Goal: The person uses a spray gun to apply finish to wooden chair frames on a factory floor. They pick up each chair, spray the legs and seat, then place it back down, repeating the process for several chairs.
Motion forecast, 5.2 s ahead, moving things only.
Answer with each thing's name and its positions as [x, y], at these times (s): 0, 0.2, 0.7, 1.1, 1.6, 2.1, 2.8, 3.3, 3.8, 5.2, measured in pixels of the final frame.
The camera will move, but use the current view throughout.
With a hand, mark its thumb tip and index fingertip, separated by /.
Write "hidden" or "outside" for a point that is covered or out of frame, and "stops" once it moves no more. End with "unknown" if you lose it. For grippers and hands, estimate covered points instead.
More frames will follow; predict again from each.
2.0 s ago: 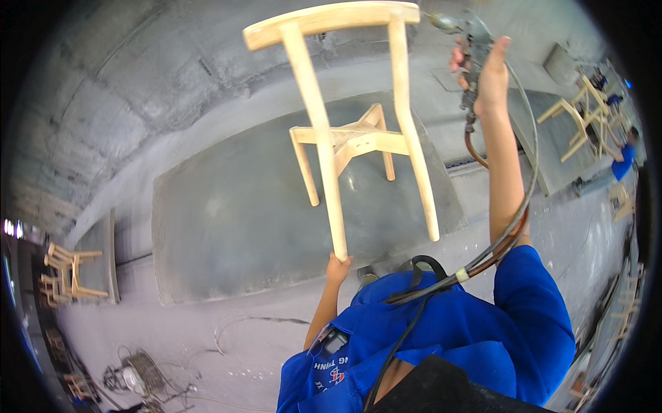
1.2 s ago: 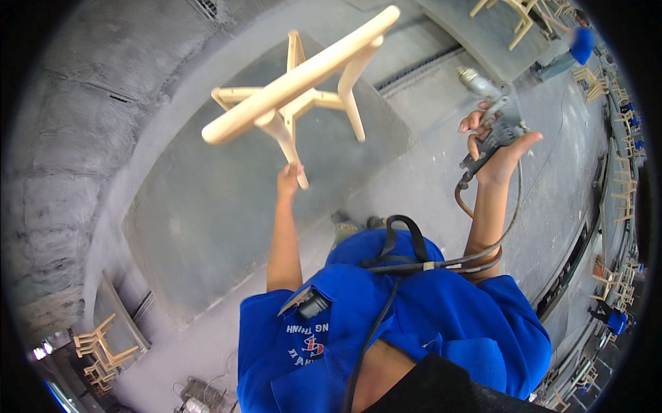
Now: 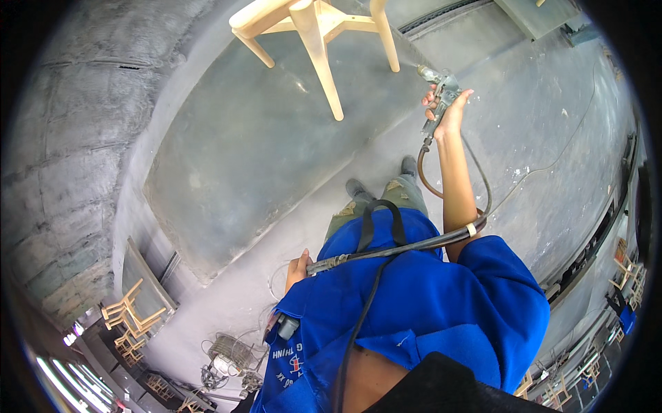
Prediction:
light wooden chair frame: [323, 21] [323, 21] [323, 21] [323, 21] [323, 21] [323, 21] [330, 64] [334, 57] [327, 46] [327, 46]
metal spray gun: [443, 93] [417, 107] [394, 134] [444, 129] outside [548, 111] [485, 150] [520, 97] [535, 98] [427, 135]
spray gun hose bundle: [445, 239] [434, 240] [410, 231] [428, 281] [469, 286] [465, 259] [454, 223] [461, 207] [502, 193] [401, 248]
left hand: [309, 257]/[310, 264] [296, 256]/[300, 275] [282, 254]/[286, 270] [303, 226]/[303, 243] [322, 203]/[329, 217] [317, 147]/[313, 138] [376, 159]/[367, 129] [459, 42]/[472, 30] [381, 101]/[373, 90] [307, 246]/[303, 242]
right hand: [475, 92]/[434, 88] [443, 106]/[406, 110] [421, 128]/[388, 133] [497, 133]/[413, 119] unknown

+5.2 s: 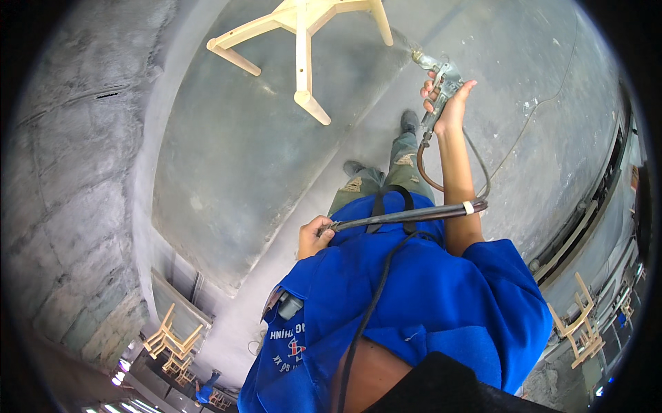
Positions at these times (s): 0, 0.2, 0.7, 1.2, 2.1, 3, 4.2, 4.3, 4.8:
light wooden chair frame: [304, 14] [304, 14] [304, 14] [304, 14] [304, 14] [304, 14] [304, 40] [306, 48] [290, 125]
metal spray gun: [444, 81] [431, 96] [392, 123] [375, 120] [351, 86] [397, 34] [470, 76] [463, 79] [430, 71]
spray gun hose bundle: [445, 211] [441, 221] [433, 214] [416, 191] [403, 158] [449, 80] [503, 170] [503, 172] [476, 134]
left hand: [339, 229]/[333, 226] [335, 231]/[330, 228] [341, 237]/[335, 233] [340, 235]/[336, 231] [349, 208]/[339, 205] [400, 140]/[385, 138] [316, 102]/[311, 105] [325, 113]/[320, 114] [345, 168]/[341, 167]
right hand: [476, 79]/[430, 74] [466, 93]/[416, 92] [421, 112]/[380, 127] [384, 112]/[373, 128] [366, 74]/[347, 87] [407, 7]/[393, 17] [496, 60]/[463, 68] [488, 64]/[456, 74] [430, 65]/[422, 74]

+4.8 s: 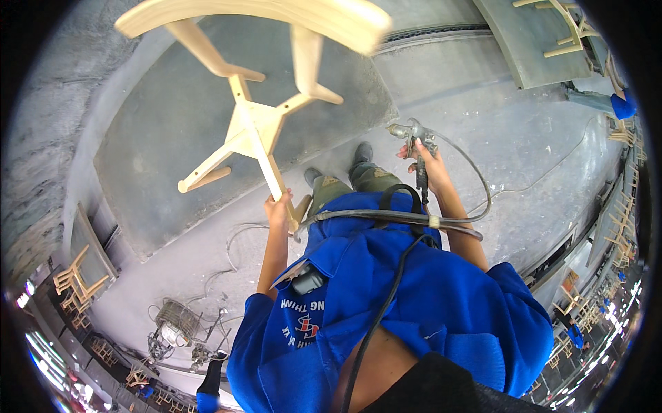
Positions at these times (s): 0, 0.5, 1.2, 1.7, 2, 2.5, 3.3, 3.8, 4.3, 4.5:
light wooden chair frame: [254, 129] [225, 67] stops
metal spray gun: [418, 142] [438, 130] [394, 121] [341, 69] [342, 64] [355, 116] [308, 175] [285, 178] [254, 161] [238, 182]
spray gun hose bundle: [429, 221] [429, 228] [413, 192] [368, 159] [359, 181] [356, 241] [310, 333] [289, 286] [243, 310] [256, 307]
left hand: [289, 192]/[286, 189] [281, 104]/[277, 111] [283, 234]/[298, 249] [223, 216]/[239, 228] [219, 209]/[225, 207] [235, 219]/[237, 209] [207, 271]/[215, 258] [172, 282]/[175, 272] [175, 271]/[174, 259] [186, 278]/[185, 267]
right hand: [421, 138]/[408, 140] [458, 127]/[423, 134] [391, 110]/[387, 120] [345, 57]/[338, 66] [345, 52]/[336, 62] [366, 110]/[349, 115] [299, 189]/[315, 176] [281, 185]/[295, 184] [249, 164]/[253, 175] [233, 188]/[239, 197]

